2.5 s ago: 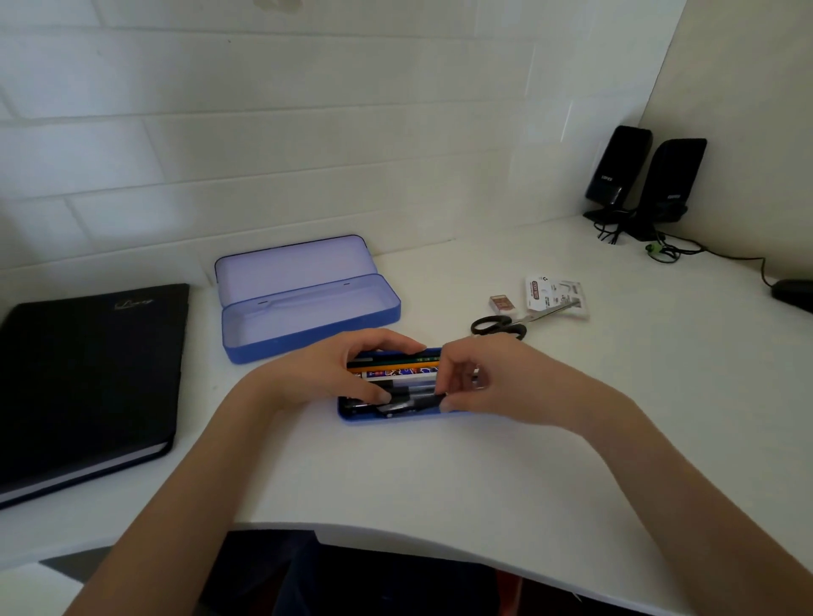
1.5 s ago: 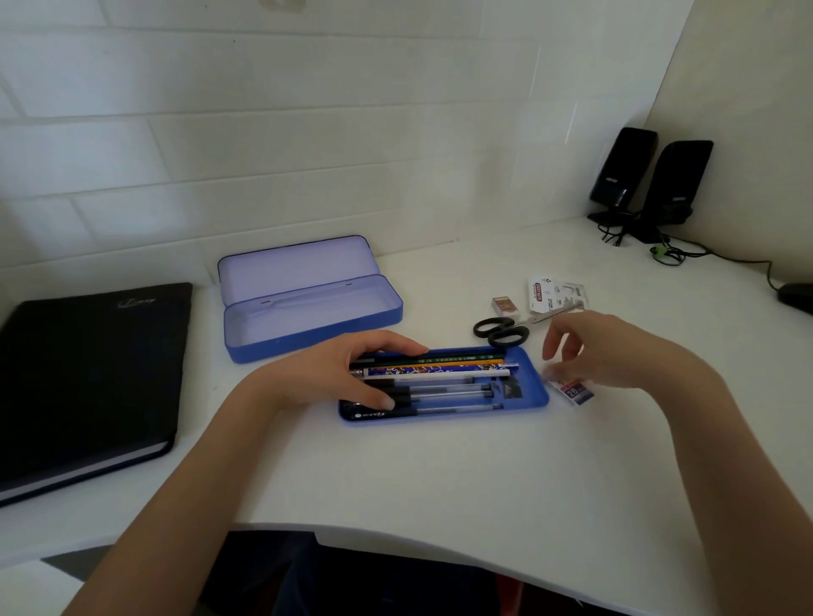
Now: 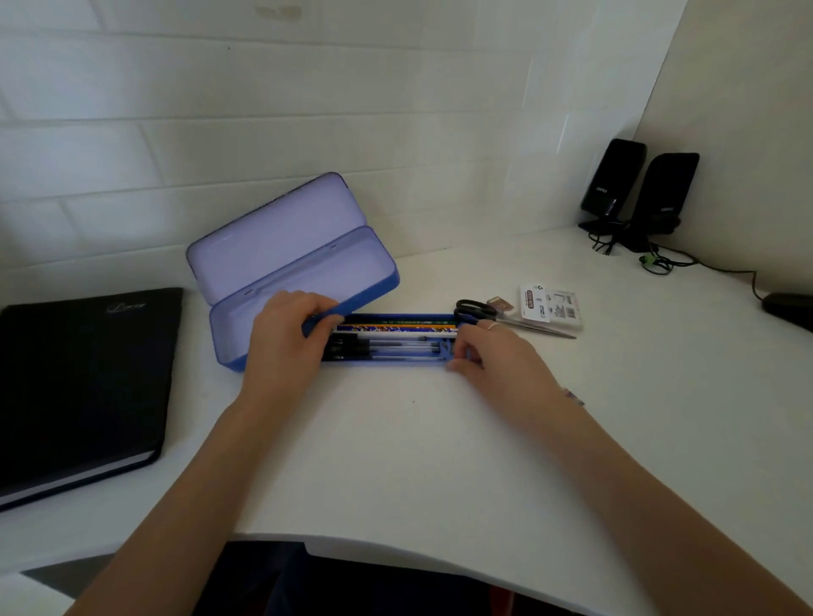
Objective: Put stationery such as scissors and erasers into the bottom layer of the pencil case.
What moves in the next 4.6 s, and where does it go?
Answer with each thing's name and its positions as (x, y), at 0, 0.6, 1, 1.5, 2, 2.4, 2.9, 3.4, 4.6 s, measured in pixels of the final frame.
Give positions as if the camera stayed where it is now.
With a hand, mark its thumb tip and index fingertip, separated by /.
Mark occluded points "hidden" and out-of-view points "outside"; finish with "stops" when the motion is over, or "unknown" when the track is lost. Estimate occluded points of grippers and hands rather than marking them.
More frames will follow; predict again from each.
blue hinged pencil case: (293, 274) (409, 319) (423, 356) (418, 373) stops
black-handled scissors: (504, 320) (504, 320) (504, 320) (504, 320) (509, 302) (512, 275) (438, 326) (405, 386) (423, 419)
left hand: (330, 312)/(338, 314) (422, 383)/(423, 378) (367, 321)/(373, 359) (326, 327)/(323, 333) (323, 329)/(320, 332) (338, 306)/(326, 271) (428, 343)/(441, 351) (393, 397)/(403, 393) (454, 403)/(453, 364)
right hand: (448, 359)/(459, 358) (512, 282)/(497, 282) (499, 321)/(492, 297) (542, 309)/(527, 292) (551, 311)/(549, 320) (556, 273)/(550, 277) (421, 361)/(399, 340) (446, 358)/(424, 354) (519, 343)/(529, 341)

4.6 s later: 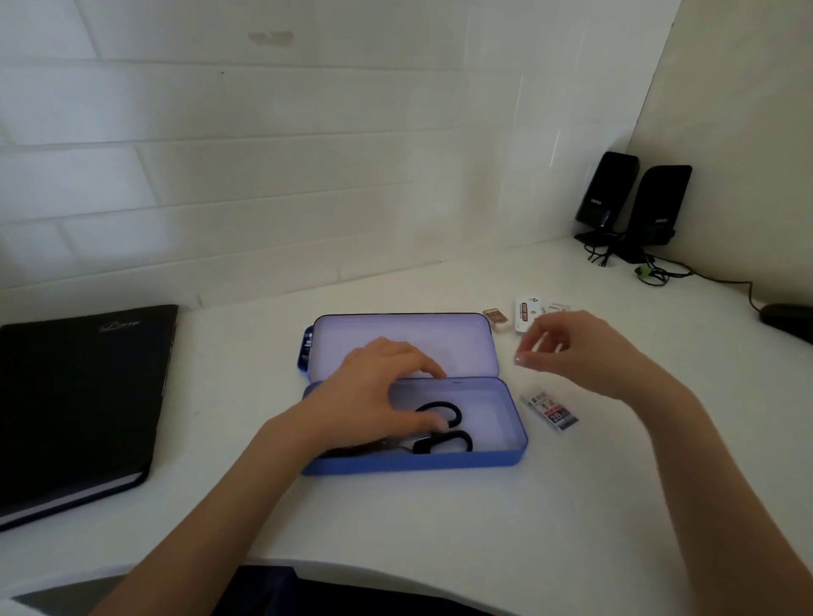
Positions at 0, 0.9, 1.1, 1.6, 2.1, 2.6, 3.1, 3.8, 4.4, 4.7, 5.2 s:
white 2B eraser: (550, 410) (503, 429) (504, 434) (500, 428) stops
small brown and white box: (495, 318) (495, 318) (495, 318) (495, 318) (487, 300) (464, 389) (463, 396) (471, 375) (477, 397) stops
left hand: (444, 420)/(444, 380) (440, 442)/(454, 396) stops
right hand: (510, 359)/(521, 356) (471, 407)/(486, 399) (475, 408)/(478, 407) (518, 304)/(513, 284) (482, 301)/(476, 291) (464, 396)/(446, 383) (458, 413)/(450, 405) (472, 387)/(465, 378) (473, 399)/(471, 399) (478, 385)/(491, 407) (466, 406)/(453, 354)

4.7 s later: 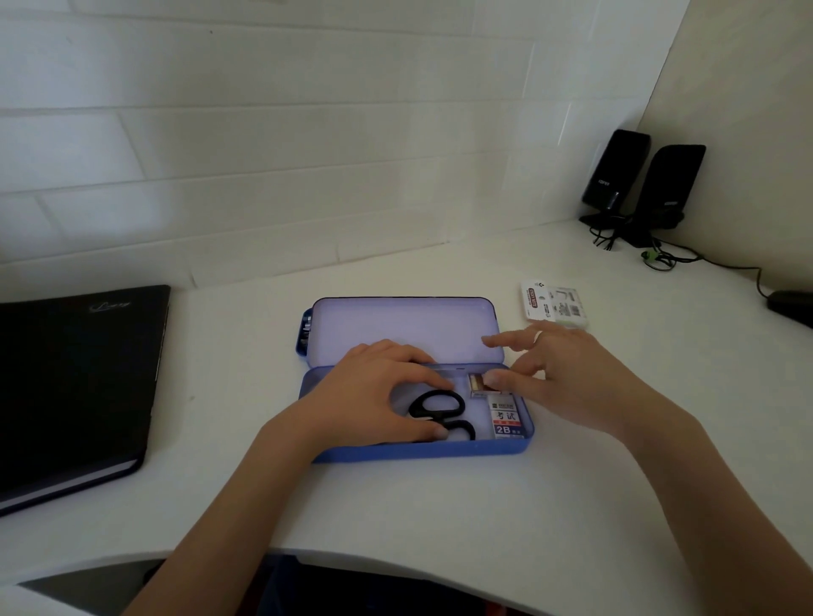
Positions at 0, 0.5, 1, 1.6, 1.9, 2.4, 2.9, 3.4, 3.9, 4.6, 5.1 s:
blue hinged pencil case: (412, 376) (412, 376) (412, 376) (412, 376) (411, 379) (515, 401) (535, 393) (535, 393) (535, 393) (535, 393) (555, 380)
black-handled scissors: (418, 422) (419, 422) (417, 423) (597, 470) stops
white sticky note pack: (553, 305) (553, 305) (553, 305) (539, 305) (533, 306) (539, 287) (494, 433) (494, 431) (504, 436) (514, 428) (514, 428)
left hand: (445, 434)/(455, 386) (445, 433)/(454, 386) (447, 428)/(453, 383) (332, 349)/(323, 308) (318, 356)/(306, 319) (387, 365)/(415, 341) (412, 352)/(431, 336) (474, 357)/(471, 342) (497, 376)/(514, 396) (424, 336)/(393, 275) (395, 349)/(376, 285)
right hand: (484, 372)/(496, 394) (472, 393)/(458, 340) (473, 393)/(459, 342) (518, 298)/(510, 277) (522, 309)/(522, 285) (534, 294)/(528, 259) (478, 442)/(440, 413) (534, 393)/(515, 407) (538, 411)/(540, 419) (589, 364)/(598, 344) (616, 372)/(633, 337)

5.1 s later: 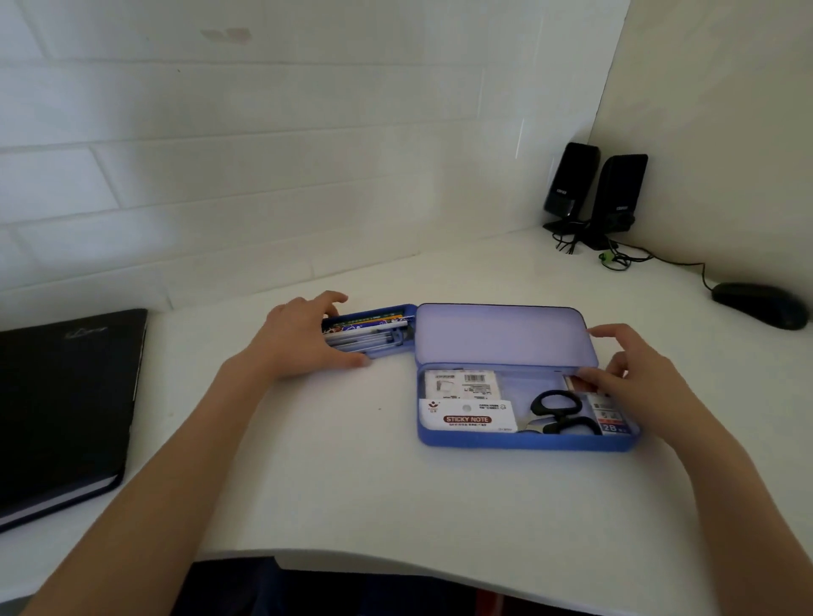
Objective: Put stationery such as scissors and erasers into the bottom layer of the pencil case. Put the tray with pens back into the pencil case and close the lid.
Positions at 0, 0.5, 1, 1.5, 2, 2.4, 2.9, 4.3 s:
blue hinged pencil case: (514, 376) (473, 361) (455, 359) (454, 362) stops
blue pen tray: (357, 334) (378, 302) (458, 383) (457, 386) stops
white pen with dark grip: (360, 331) (360, 331) (360, 331) (360, 331) (435, 382) stops
left hand: (367, 357)/(349, 297) (372, 338)/(367, 272) (458, 413)/(462, 345) (465, 416)/(460, 339) (357, 334)/(379, 324) (364, 368)/(369, 370) (359, 373)/(363, 378) (350, 365)/(362, 372)
right hand: (573, 365)/(587, 333) (551, 352)/(552, 338) (546, 351)/(539, 344) (531, 353)/(526, 348) (510, 373)/(508, 376) (504, 401)/(501, 399) (500, 404)/(499, 402) (494, 394)/(491, 396)

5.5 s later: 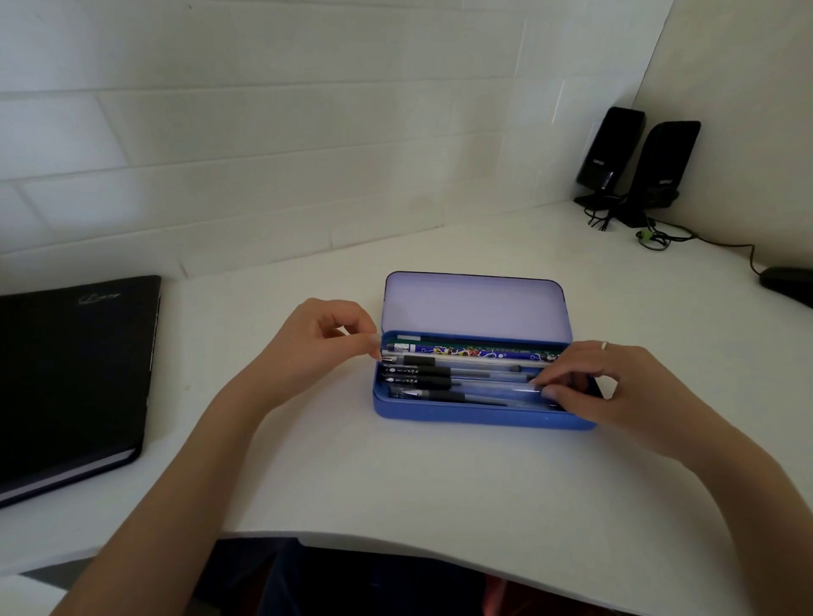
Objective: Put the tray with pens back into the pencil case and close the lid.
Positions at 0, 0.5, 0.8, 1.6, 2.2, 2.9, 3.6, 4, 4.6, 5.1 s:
left hand: (381, 339)/(382, 353) (402, 372)/(402, 359) (399, 372)/(401, 361) (403, 369)/(397, 363) (400, 369)/(394, 364) (399, 373)/(401, 364) (400, 385)/(406, 361) (395, 380)/(403, 360) (385, 333)/(399, 339) (380, 326)/(395, 341)
right hand: (546, 394)/(533, 393) (539, 400)/(531, 394) (543, 405)/(547, 403) (536, 414)/(532, 404) (530, 402)/(534, 391) (519, 397)/(517, 394) (517, 395)/(512, 382) (530, 384)/(519, 375) (532, 370)/(513, 358) (523, 375)/(514, 382)

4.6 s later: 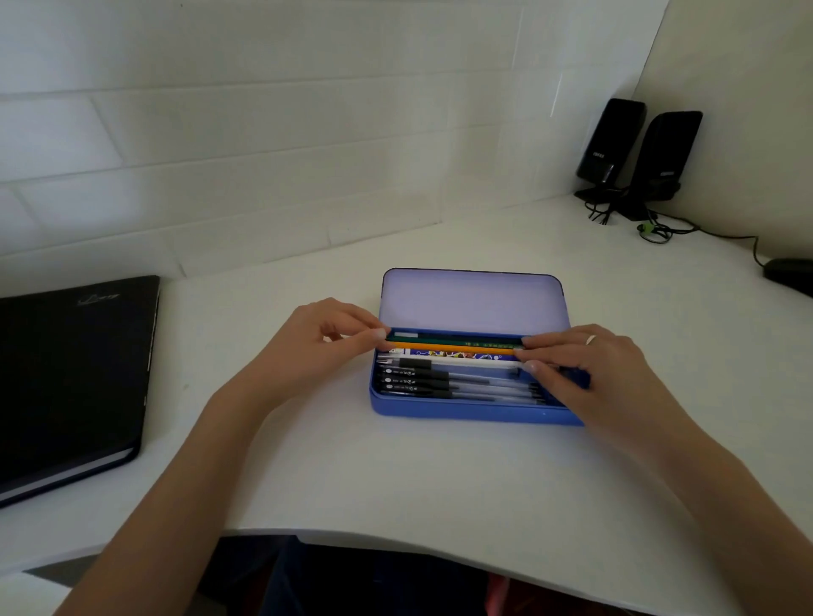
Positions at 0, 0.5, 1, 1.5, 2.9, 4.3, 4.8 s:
orange pencil: (464, 348) (466, 349) (464, 349) (467, 350) (482, 349) stops
left hand: (382, 330)/(396, 335) (377, 323)/(391, 338) (380, 325)/(397, 331) (382, 326)/(396, 334) (376, 318)/(390, 317) (357, 338)/(362, 289) (402, 318)/(421, 286)
right hand: (530, 366)/(511, 354) (521, 370)/(511, 378) (544, 354)/(518, 342) (539, 355)/(520, 363) (560, 334)/(545, 352) (579, 335)/(575, 306) (601, 340)/(605, 305)

